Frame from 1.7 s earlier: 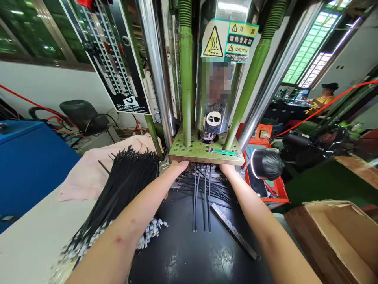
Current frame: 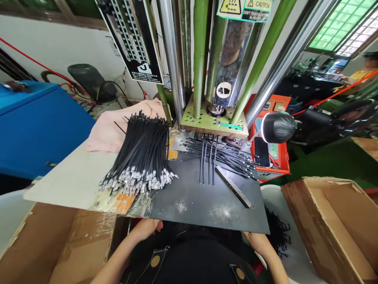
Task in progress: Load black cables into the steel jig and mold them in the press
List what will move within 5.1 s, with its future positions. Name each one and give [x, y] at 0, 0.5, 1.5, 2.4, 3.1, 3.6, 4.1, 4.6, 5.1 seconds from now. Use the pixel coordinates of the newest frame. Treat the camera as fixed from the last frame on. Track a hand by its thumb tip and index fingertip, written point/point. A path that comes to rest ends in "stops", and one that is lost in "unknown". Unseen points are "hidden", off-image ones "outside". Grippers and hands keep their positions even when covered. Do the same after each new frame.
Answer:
steel jig bar: [233, 187] [230, 182] [203, 203] [203, 203] [203, 203] [199, 205] [203, 206] [201, 206] [197, 207]
set of four black cables: hidden hidden hidden [174, 175] [191, 176] [220, 234] [205, 231] [202, 228] [199, 221]
left hand: [165, 214]/[160, 229] [169, 219]/[169, 221] [156, 217]/[164, 212] [187, 182]/[186, 182] [155, 208]/[158, 200] unknown
right hand: [241, 225]/[234, 215] [236, 198]/[238, 189] [160, 182]/[159, 185] [179, 183]/[190, 181] [227, 184]/[222, 187] [218, 214]/[213, 213] [204, 210]/[201, 213] [209, 209]/[205, 211] [216, 192]/[212, 193]

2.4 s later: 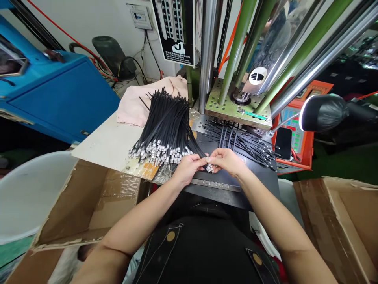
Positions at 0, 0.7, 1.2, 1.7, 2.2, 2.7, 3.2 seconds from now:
set of four black cables: [198, 151] [211, 156] [239, 209] [222, 206] [220, 203] [217, 195] [217, 195]
left hand: [211, 160]/[208, 161] [179, 178]/[180, 173] unknown
right hand: [204, 160]/[211, 160] [245, 169]/[239, 172] [238, 193]/[233, 191] [222, 188]/[219, 190] [227, 188]/[223, 189] [237, 173]/[233, 174] [208, 169]/[207, 168]

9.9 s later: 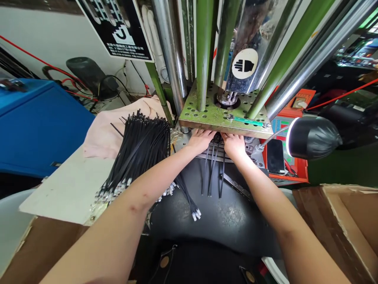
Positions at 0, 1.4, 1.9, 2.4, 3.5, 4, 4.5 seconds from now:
steel jig bar: [237, 186] [237, 186] [237, 186] [228, 221] [221, 244] [221, 244] [236, 238]
set of four black cables: hidden hidden hidden hidden [184, 191] [193, 191] [238, 246]
left hand: [207, 138]/[215, 132] [170, 220]/[176, 237] outside unknown

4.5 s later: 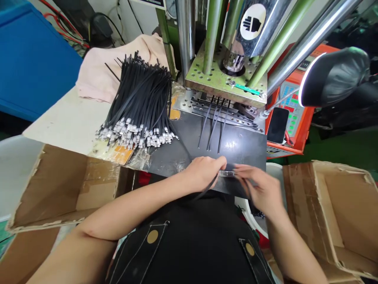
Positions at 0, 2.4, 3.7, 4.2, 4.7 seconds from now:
steel jig bar: [220, 101] [220, 101] [220, 105] [223, 96] [228, 143]
steel jig bar: [227, 174] [203, 173] [210, 172] stops
set of four black cables: [213, 126] [213, 126] [212, 131] [216, 126] [219, 156]
set of four black cables: [226, 189] [213, 190] [211, 180] stops

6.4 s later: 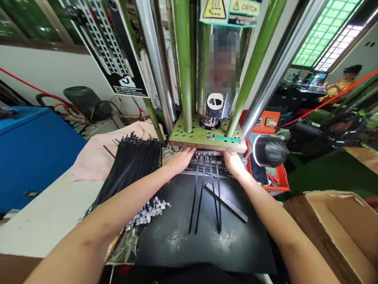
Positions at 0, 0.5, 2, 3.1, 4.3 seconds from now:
steel jig bar: [226, 203] [226, 203] [226, 203] [198, 233] [173, 242]
steel jig bar: [209, 153] [204, 156] [200, 161] stops
set of four black cables: [207, 193] [201, 187] stops
left hand: [191, 157]/[195, 152] [192, 153]/[194, 147] [153, 257]/[150, 276] [160, 273]/[163, 255] [81, 258]/[91, 239]

